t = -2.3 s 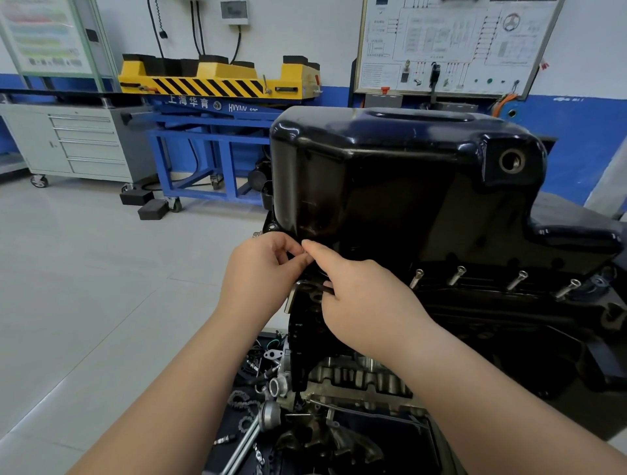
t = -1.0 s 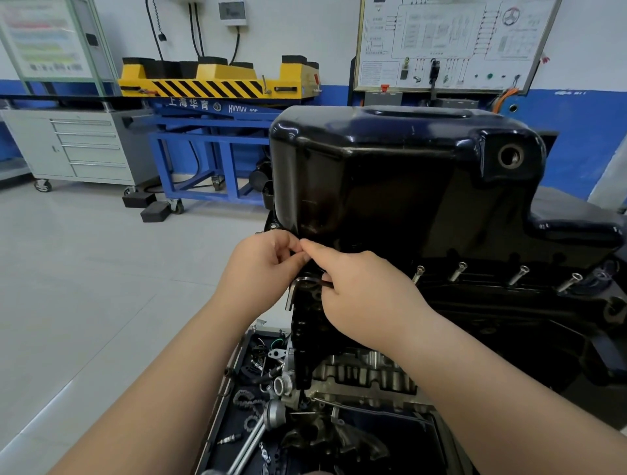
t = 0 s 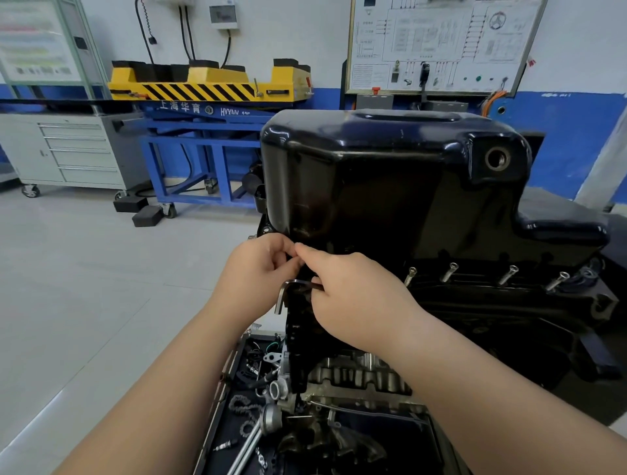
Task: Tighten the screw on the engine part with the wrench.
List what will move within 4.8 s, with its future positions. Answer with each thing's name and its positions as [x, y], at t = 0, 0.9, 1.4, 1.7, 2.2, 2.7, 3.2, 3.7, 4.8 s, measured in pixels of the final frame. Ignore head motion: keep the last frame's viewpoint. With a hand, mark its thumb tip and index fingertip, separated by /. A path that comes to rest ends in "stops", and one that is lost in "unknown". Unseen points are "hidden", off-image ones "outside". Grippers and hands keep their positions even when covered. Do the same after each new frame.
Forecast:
black L-shaped hex wrench: [302, 284] [303, 284] [304, 283] [304, 285] [302, 287] [302, 287] [303, 290] [308, 292] [308, 302]
left hand: [299, 260]/[299, 263] [299, 258]/[296, 265] [297, 258]/[299, 260] [304, 258]/[297, 263] [300, 257]/[299, 260] [301, 258]/[298, 262] [299, 255]/[297, 261] [291, 252]/[293, 255] [266, 309]/[283, 324]
right hand: [311, 279]/[288, 234] [311, 280]/[288, 231] [315, 279]/[288, 235] [314, 280]/[289, 231] [311, 281]/[288, 233] [310, 285]/[287, 233] [313, 288]/[290, 233] [308, 289]/[286, 232] [284, 307]/[284, 322]

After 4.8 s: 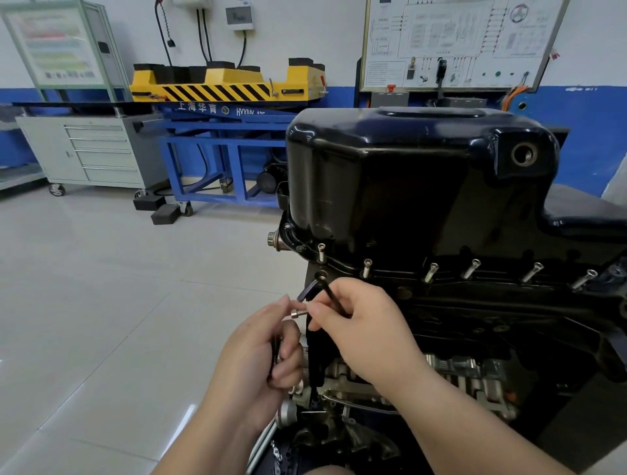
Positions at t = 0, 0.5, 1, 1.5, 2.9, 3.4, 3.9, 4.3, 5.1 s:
black L-shaped hex wrench: [331, 296] [335, 281] [408, 283] outside outside outside outside stops
silver socket-head screw: [299, 313] [283, 278] [326, 271] [600, 329] outside hidden hidden hidden hidden
left hand: [290, 302]/[307, 316] [293, 276]/[300, 280] [342, 265]/[332, 281] outside/[602, 333] [570, 311]/[610, 311] outside outside [621, 286]/outside [618, 279]/outside
right hand: [307, 300]/[308, 314] [295, 284]/[289, 287] [375, 289]/[362, 282] outside/[590, 306] outside [620, 269]/outside [622, 264]/outside [619, 263]/[622, 265] [619, 264]/outside

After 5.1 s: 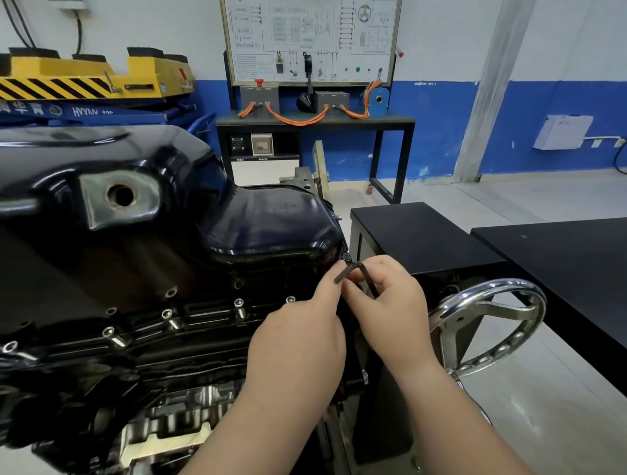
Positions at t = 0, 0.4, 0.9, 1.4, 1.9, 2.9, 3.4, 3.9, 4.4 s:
left hand: [324, 297]/[335, 239] [322, 302]/[337, 246] [326, 302]/[338, 247] [324, 304]/[340, 246] stops
right hand: [337, 276]/[340, 285] [336, 277]/[332, 274] [333, 275]/[345, 297] [335, 276]/[339, 293] [337, 275]/[338, 295] [336, 275]/[333, 277] [335, 274]/[338, 285] stops

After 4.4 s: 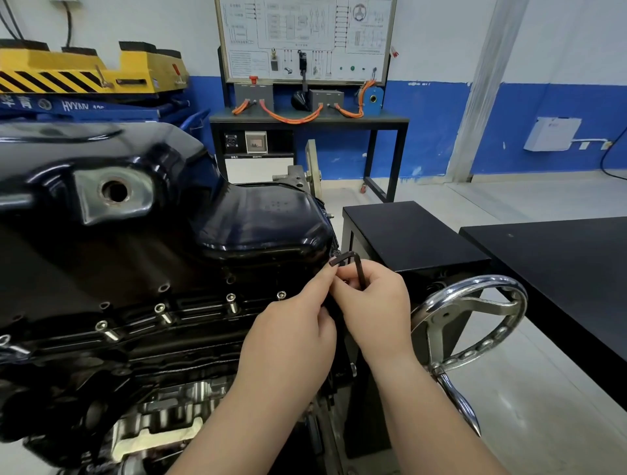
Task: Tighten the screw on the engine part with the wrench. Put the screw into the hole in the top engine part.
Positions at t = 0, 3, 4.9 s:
black L-shaped hex wrench: [359, 266] [440, 259] [388, 145]
silver socket-head screw: hidden [391, 254] [303, 154]
left hand: [320, 300]/[335, 242] [392, 320]/[387, 325] unknown
right hand: [328, 272]/[328, 284] [399, 259]/[375, 271] [320, 157]/[316, 146]

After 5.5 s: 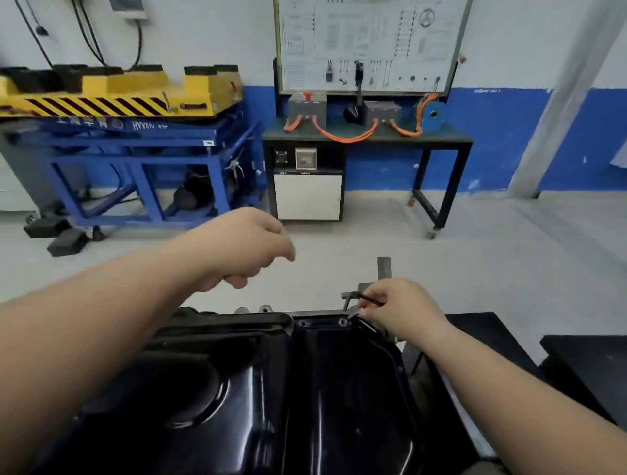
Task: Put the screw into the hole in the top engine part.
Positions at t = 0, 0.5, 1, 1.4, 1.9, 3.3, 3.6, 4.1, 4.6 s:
black L-shaped hex wrench: [365, 298] [339, 308] [341, 304] [335, 309] [334, 316] [333, 317] [333, 318] [337, 324] [344, 322]
silver socket-head screw: [354, 315] [349, 318] [343, 321] [343, 322] [343, 324] hidden hidden hidden hidden
left hand: [286, 254]/[287, 262] [277, 288]/[279, 292] [280, 287]/[280, 292] [278, 286]/[280, 290] [279, 285]/[283, 292] [275, 285]/[277, 292] stops
right hand: [360, 310]/[358, 312] [348, 315]/[348, 318] [361, 314]/[354, 320] [354, 312]/[352, 313] [351, 312]/[351, 313] [340, 304]/[354, 320] [334, 302]/[350, 307] [333, 312]/[353, 309] [347, 321]/[356, 324]

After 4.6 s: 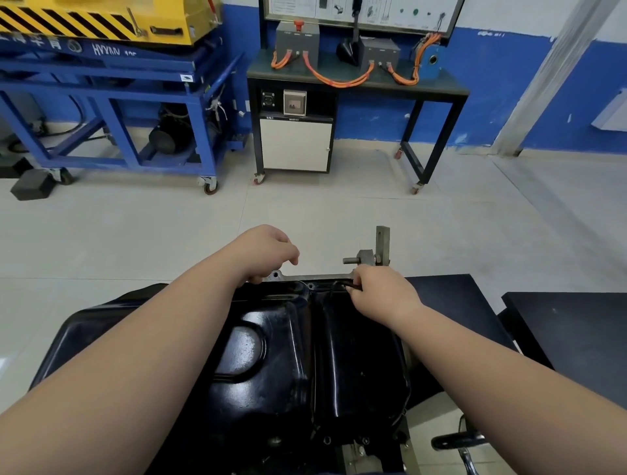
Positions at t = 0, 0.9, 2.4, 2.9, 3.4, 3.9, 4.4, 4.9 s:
left hand: [290, 257]/[293, 264] [322, 281]/[337, 290] [330, 274]/[340, 277] [343, 275]/[340, 279] [352, 275]/[333, 276] [331, 271]/[328, 275] [322, 265]/[318, 270] [324, 246]/[316, 273]
right hand: [350, 283]/[357, 285] [348, 278]/[342, 278] [352, 276]/[352, 275] [340, 276]/[354, 279] [336, 281]/[348, 272] [353, 278]/[348, 274] [337, 280]/[353, 270] [342, 277]/[353, 271]

